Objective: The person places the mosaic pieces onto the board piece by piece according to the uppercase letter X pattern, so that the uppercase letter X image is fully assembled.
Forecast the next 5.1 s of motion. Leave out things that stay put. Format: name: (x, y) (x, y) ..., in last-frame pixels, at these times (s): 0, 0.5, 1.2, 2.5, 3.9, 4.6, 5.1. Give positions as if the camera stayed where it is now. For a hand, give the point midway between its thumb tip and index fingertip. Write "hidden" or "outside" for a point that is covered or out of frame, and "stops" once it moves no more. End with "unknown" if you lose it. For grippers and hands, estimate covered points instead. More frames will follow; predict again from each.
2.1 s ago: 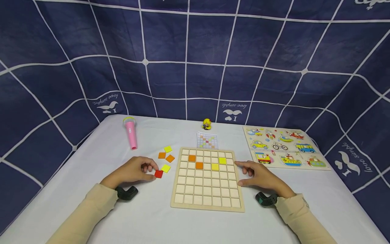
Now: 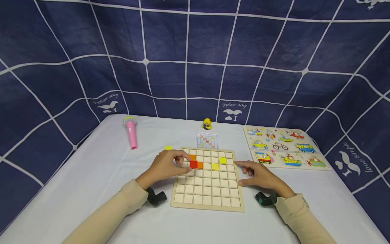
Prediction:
red square mosaic tile: (194, 164) (207, 163) (209, 169) (207, 173) stops
yellow square mosaic tile: (165, 168) (165, 168) (165, 168) hidden (166, 168) (167, 168) (174, 164)
left hand: (188, 168) (203, 167) (205, 172) (196, 160) (160, 170) (160, 171) (167, 167)

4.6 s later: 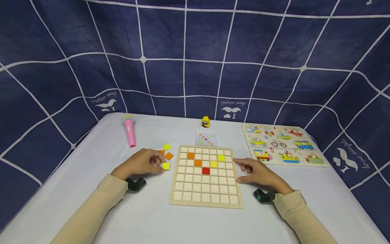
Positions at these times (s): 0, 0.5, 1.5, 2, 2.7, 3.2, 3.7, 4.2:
yellow square mosaic tile: (166, 166) (172, 162) (190, 168) (199, 172) (198, 178) stops
left hand: (159, 170) (166, 165) (186, 172) (193, 175) (191, 181) (191, 180) (188, 169) (174, 150)

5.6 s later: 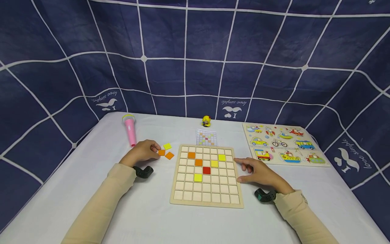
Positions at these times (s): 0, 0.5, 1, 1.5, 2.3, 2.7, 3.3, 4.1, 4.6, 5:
orange square mosaic tile: (161, 152) (162, 152) (165, 150) (174, 151) (190, 157) (198, 161) (210, 166) (217, 170) (215, 177) (215, 179)
left hand: (155, 156) (156, 156) (159, 154) (168, 155) (184, 161) (193, 165) (206, 170) (213, 173) (211, 180) (211, 182)

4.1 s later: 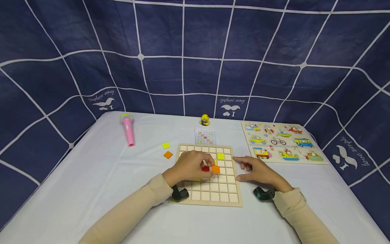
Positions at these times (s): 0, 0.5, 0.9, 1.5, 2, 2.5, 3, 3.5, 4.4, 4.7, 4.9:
orange square mosaic tile: (216, 169) (214, 176) stops
left hand: (211, 172) (210, 179) (210, 181) (209, 177) (197, 165) (174, 145) (163, 142) (160, 147) (160, 148) (160, 146) (162, 145)

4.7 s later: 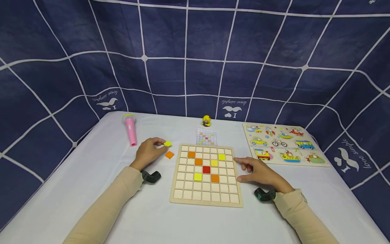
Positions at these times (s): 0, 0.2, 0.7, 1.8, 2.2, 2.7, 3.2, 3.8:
yellow square mosaic tile: (168, 144) (168, 142) (180, 146) (189, 173) (189, 180) (189, 184) stops
left hand: (162, 146) (164, 145) (175, 148) (183, 178) (183, 185) (183, 188) (183, 189) (179, 168)

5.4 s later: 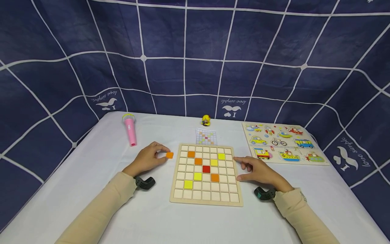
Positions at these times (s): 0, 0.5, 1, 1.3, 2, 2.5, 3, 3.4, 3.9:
orange square mosaic tile: (169, 155) (170, 153) (176, 153) (180, 156) (195, 163) (206, 171) (221, 177) (228, 179) (225, 185)
left hand: (164, 156) (165, 157) (170, 157) (175, 159) (190, 166) (202, 174) (217, 180) (224, 182) (223, 187)

